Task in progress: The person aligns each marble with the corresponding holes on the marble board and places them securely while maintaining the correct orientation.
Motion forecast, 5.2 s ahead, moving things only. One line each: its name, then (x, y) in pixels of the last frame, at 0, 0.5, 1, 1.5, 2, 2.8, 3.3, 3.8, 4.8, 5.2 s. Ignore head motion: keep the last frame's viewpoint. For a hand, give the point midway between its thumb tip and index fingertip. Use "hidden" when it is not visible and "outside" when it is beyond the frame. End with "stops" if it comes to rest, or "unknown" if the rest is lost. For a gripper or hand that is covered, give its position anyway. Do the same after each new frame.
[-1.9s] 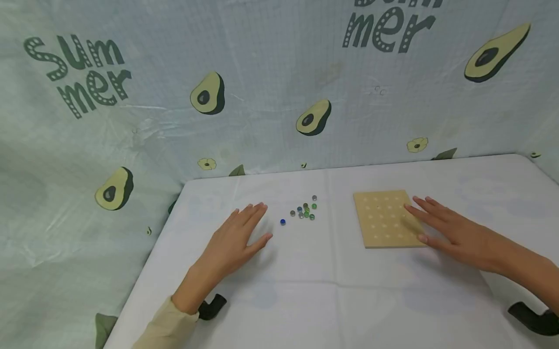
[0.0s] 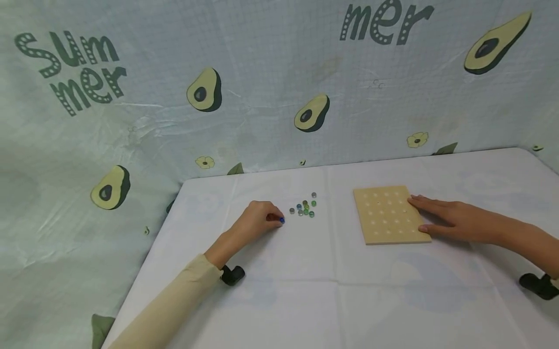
dark blue marble: (282, 220) (296, 210) (315, 205) (332, 200) (344, 191) (360, 189) (363, 189) (366, 192) stops
left hand: (280, 222) (294, 213) (312, 207) (330, 202) (341, 193) (357, 190) (361, 191) (363, 192) (317, 195) (290, 205)

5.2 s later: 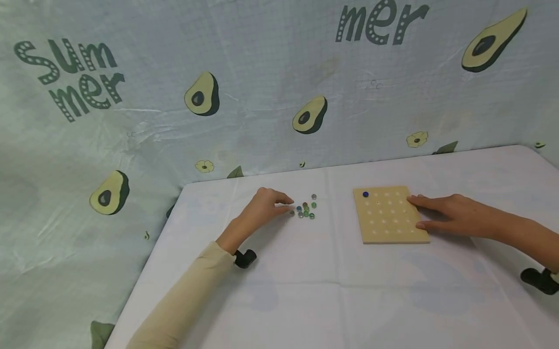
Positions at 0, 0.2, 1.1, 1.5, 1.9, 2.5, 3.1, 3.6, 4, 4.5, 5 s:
olive-gray glass marble: (292, 212) (292, 212) (292, 213) (291, 211) (302, 202) (322, 198) (343, 200) (354, 197) (363, 193) (372, 188) (376, 188)
left hand: (289, 207) (289, 212) (290, 215) (290, 212) (299, 204) (320, 200) (340, 202) (350, 199) (360, 195) (370, 190) (373, 188)

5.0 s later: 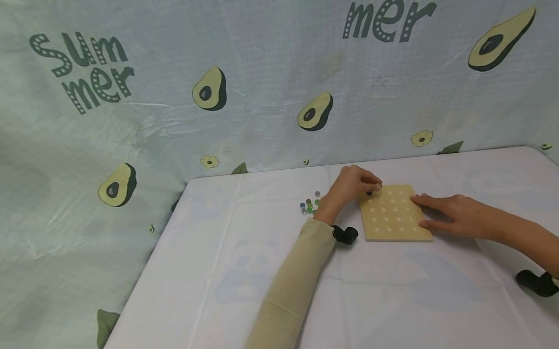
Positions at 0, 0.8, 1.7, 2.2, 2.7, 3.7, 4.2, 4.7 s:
left hand: (377, 186) (378, 191) (380, 192) (338, 180) (294, 198) (302, 206) stops

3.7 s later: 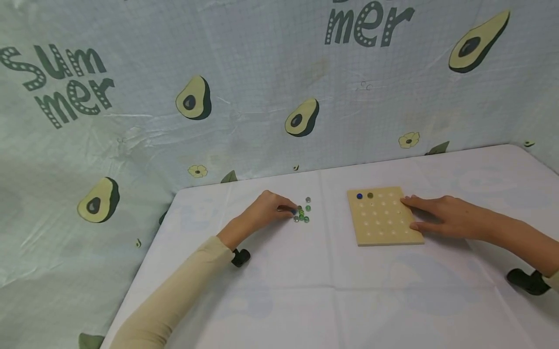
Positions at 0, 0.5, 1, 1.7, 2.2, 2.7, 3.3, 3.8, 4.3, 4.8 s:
light blue glass marble: (294, 211) (295, 212) (295, 211) (292, 205) (295, 201) (300, 199) (310, 196) (325, 193) (337, 189) (345, 190)
left hand: (291, 212) (291, 213) (292, 212) (289, 208) (292, 203) (297, 200) (307, 198) (320, 195) (334, 192) (341, 191)

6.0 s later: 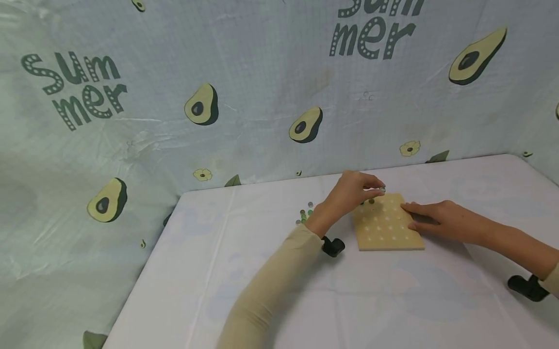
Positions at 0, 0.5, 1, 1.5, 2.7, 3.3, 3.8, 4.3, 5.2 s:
light blue glass marble: (383, 188) (385, 192) (383, 196) (382, 200) stops
left hand: (380, 190) (382, 195) (380, 197) (381, 201) (353, 171) (303, 196) (293, 219) (297, 225) (297, 223)

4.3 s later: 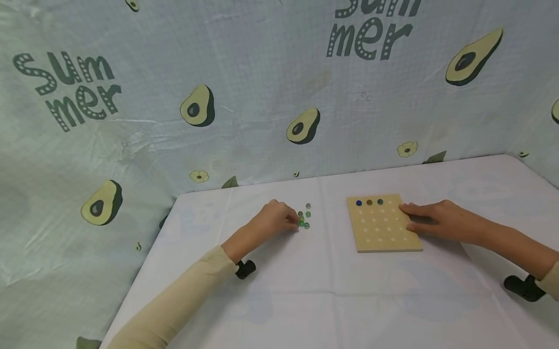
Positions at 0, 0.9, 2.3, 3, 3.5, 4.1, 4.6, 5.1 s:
clear glass marble: (297, 225) (297, 223) (304, 211) (312, 209) (322, 208) (338, 204) (352, 206) (367, 200)
left hand: (295, 227) (294, 224) (302, 214) (309, 211) (318, 209) (334, 207) (348, 208) (365, 203)

